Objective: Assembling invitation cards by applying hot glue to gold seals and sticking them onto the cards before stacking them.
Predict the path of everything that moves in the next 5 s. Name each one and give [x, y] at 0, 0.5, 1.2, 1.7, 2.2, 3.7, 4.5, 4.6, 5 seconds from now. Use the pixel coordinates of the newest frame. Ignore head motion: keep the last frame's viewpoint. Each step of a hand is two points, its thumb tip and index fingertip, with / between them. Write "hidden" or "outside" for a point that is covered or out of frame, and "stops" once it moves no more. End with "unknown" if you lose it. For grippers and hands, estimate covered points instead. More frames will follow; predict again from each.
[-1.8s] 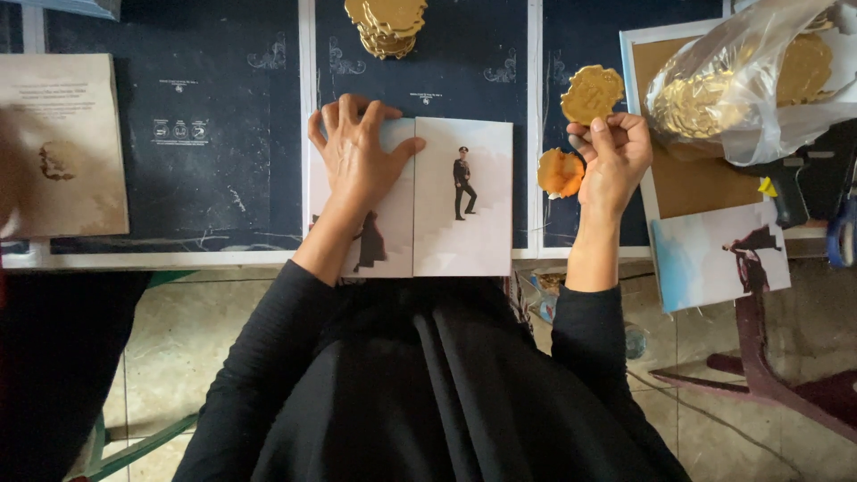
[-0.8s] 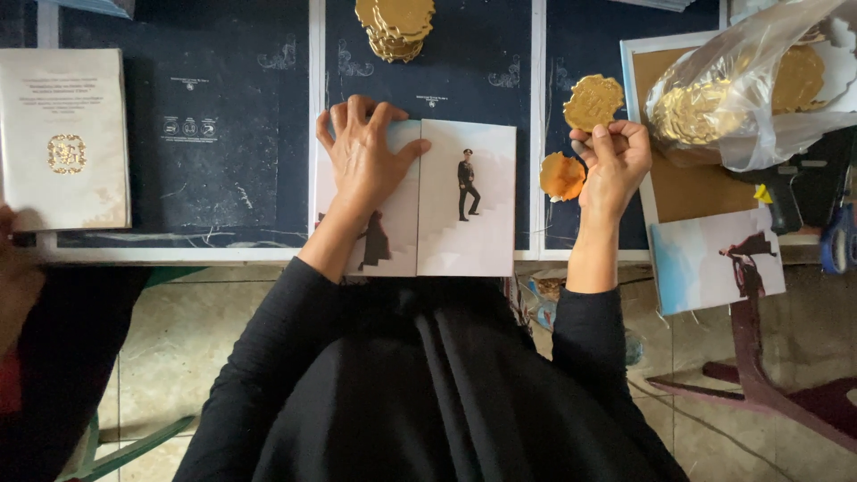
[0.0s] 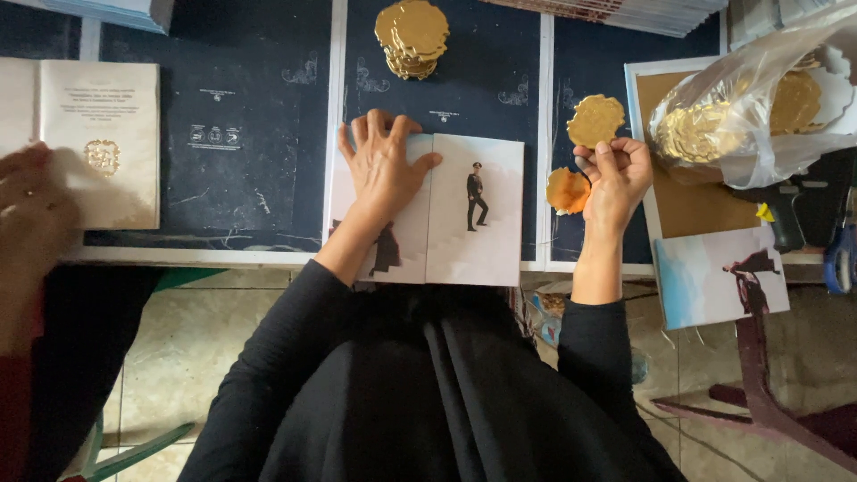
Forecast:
gold scalloped seal: [596, 122] [596, 119] [603, 122] [592, 130] [570, 162] [500, 227] [434, 243] stops
black hot glue gun: [777, 201] [777, 201] [777, 201] [777, 201] [777, 201] [777, 201] [771, 201] [756, 213] [833, 267]
left hand: [433, 162]/[416, 135] [479, 223]/[444, 159] [504, 239]/[477, 162] [484, 258]/[472, 191] [485, 258]/[473, 191] [493, 253]/[483, 210] [422, 247]/[437, 242] [422, 245]/[435, 240] [424, 251]/[435, 250]
right hand: [604, 144]/[615, 143] [605, 143]/[615, 143] [610, 146]/[620, 145] [609, 146]/[615, 144] [581, 136]/[578, 128] [510, 251]/[530, 236] [758, 212]/[793, 216] [745, 226]/[781, 232] [796, 269]/[836, 285]

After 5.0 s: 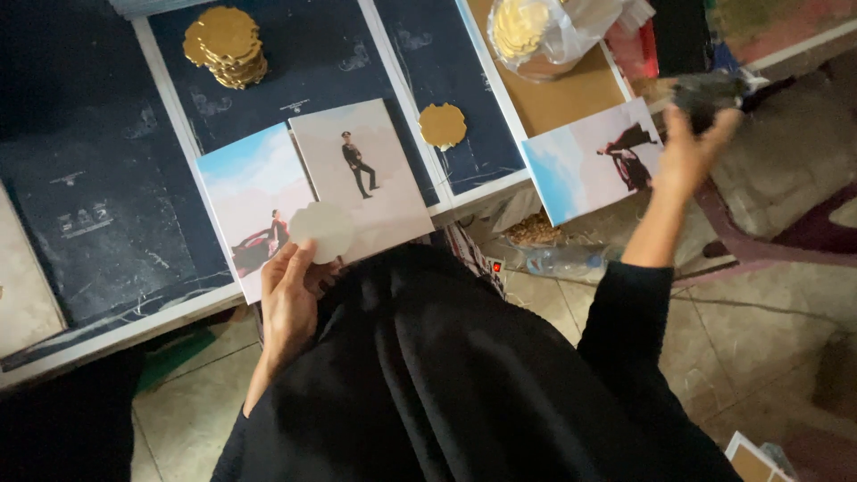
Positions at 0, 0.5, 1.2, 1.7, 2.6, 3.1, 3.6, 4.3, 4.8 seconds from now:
gold scalloped seal: [321, 232] [322, 236] [352, 241] [349, 249] [356, 259] [352, 254] [382, 247] [379, 238] [381, 142]
black hot glue gun: [706, 94] [625, 122] [440, 188] [412, 195] [466, 167] [632, 184] [765, 197] [596, 96] [596, 96]
left hand: [310, 242]/[325, 237] [312, 250]/[325, 252] [321, 256]/[352, 244] [317, 265]/[347, 260] [324, 275]/[350, 279] [339, 258]/[349, 266] [370, 249]/[382, 262] [356, 253]/[371, 251] [298, 202]/[298, 184]

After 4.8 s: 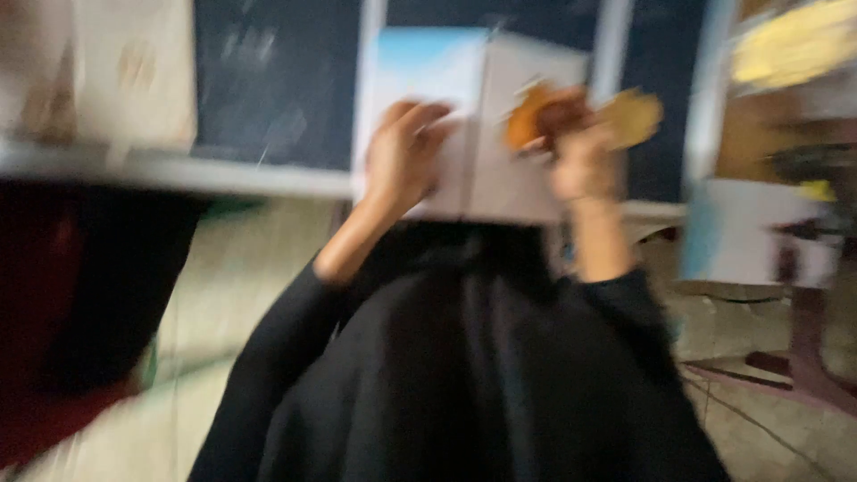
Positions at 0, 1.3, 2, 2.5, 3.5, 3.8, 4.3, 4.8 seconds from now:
gatefold invitation card with couple photo: [475, 127] [475, 127] [475, 127] [475, 127] [475, 127] [443, 138] stops
gold scalloped seal: [536, 118] [446, 128] [463, 125] [456, 137] [572, 76] stops
left hand: [438, 147]/[445, 129] [436, 146]/[435, 116] outside/[548, 472] [417, 118]/[402, 75] [429, 98]/[421, 55] [429, 91]/[422, 51] [430, 82]/[416, 58] [431, 69]/[410, 59]
right hand: [554, 131]/[556, 113] [475, 125]/[478, 106] [476, 118]/[475, 106] [466, 126]/[463, 112] [450, 81]/[449, 60] [449, 89]/[446, 60] [454, 77]/[447, 58] [465, 75]/[452, 56]

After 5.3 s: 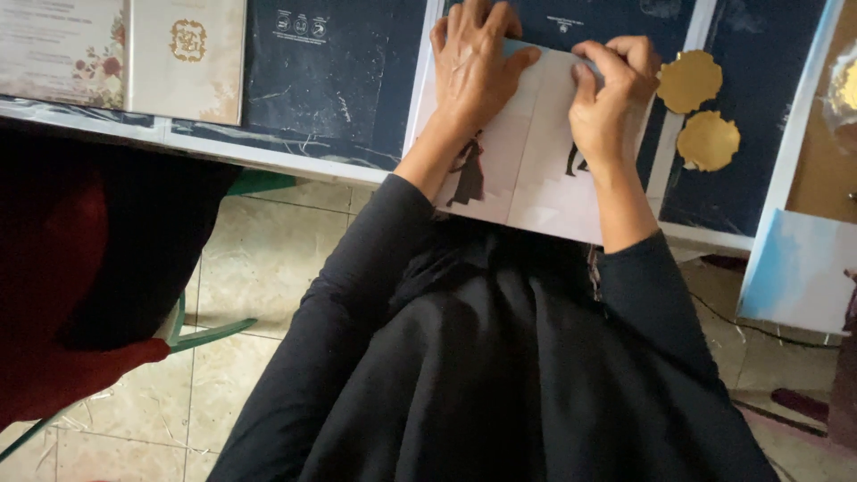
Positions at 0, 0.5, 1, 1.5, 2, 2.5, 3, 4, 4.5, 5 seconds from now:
left hand: [533, 53]/[511, 35] [527, 177]/[524, 105] [523, 149]/[526, 86] outside outside outside outside outside outside outside
right hand: [585, 67]/[576, 51] [582, 71]/[575, 57] [580, 53]/[579, 41] outside outside outside outside outside outside outside

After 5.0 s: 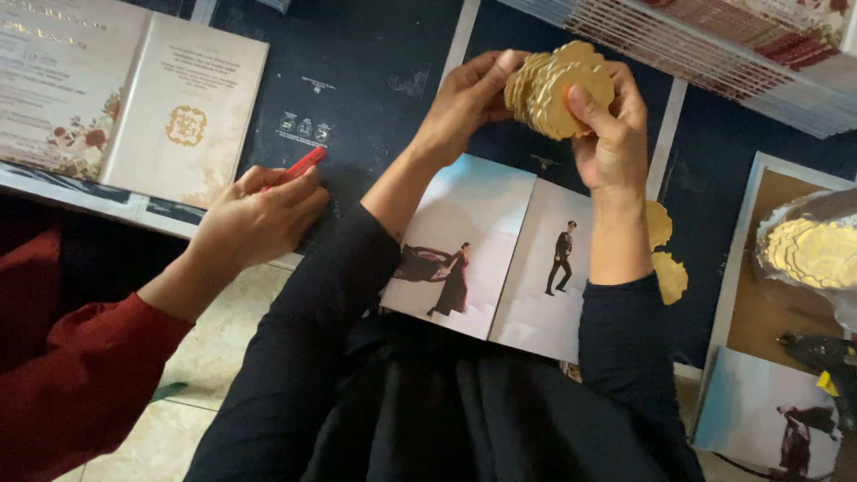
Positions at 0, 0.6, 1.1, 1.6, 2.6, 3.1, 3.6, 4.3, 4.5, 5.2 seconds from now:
gold scalloped seal: [653, 224] [653, 224] [653, 224] [653, 224] [653, 224] [603, 114] [591, 120] stops
gold scalloped seal: [668, 277] [668, 277] [668, 277] [668, 277] [668, 277] [618, 146] stops
stack of gold seals: [562, 91] [532, 93] [482, 60] [478, 77] stops
left hand: [515, 74]/[535, 64] [529, 126]/[536, 65] [482, 54]/[459, 22] [478, 208]/[482, 151] [533, 250]/[547, 190] [496, 342]/[526, 279] [494, 228]/[467, 150] [526, 221]/[495, 145] [522, 354]/[520, 261] [515, 350]/[528, 269]
right hand: [575, 95]/[587, 70] [523, 125]/[552, 62] [535, 121]/[628, 41] unknown

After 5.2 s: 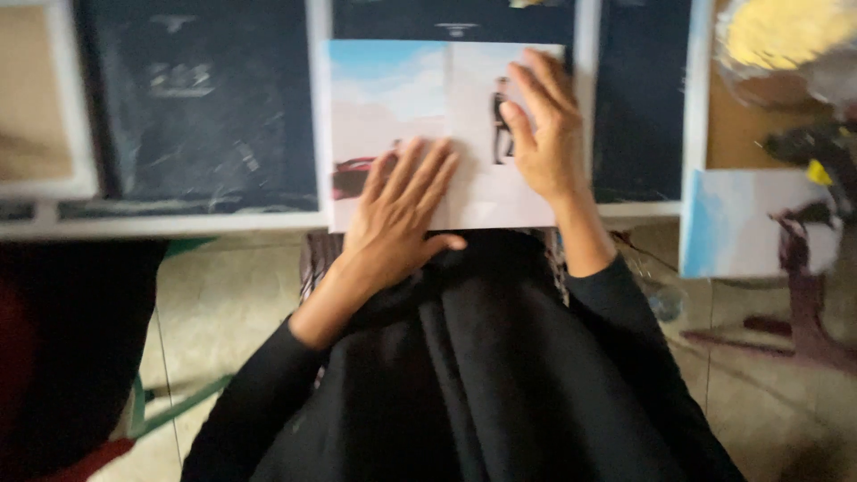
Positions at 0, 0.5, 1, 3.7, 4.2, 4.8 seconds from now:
black hot glue gun: hidden [849, 139] [806, 154] hidden hidden hidden
left hand: [467, 242]/[454, 154] [461, 234]/[457, 164] [466, 231]/[457, 162] [448, 235]/[451, 219] [446, 234]/[454, 223] [437, 233]/[450, 214]
right hand: [508, 104]/[509, 68] [809, 177]/outside [762, 184]/[820, 175] [815, 170]/[824, 177] unknown

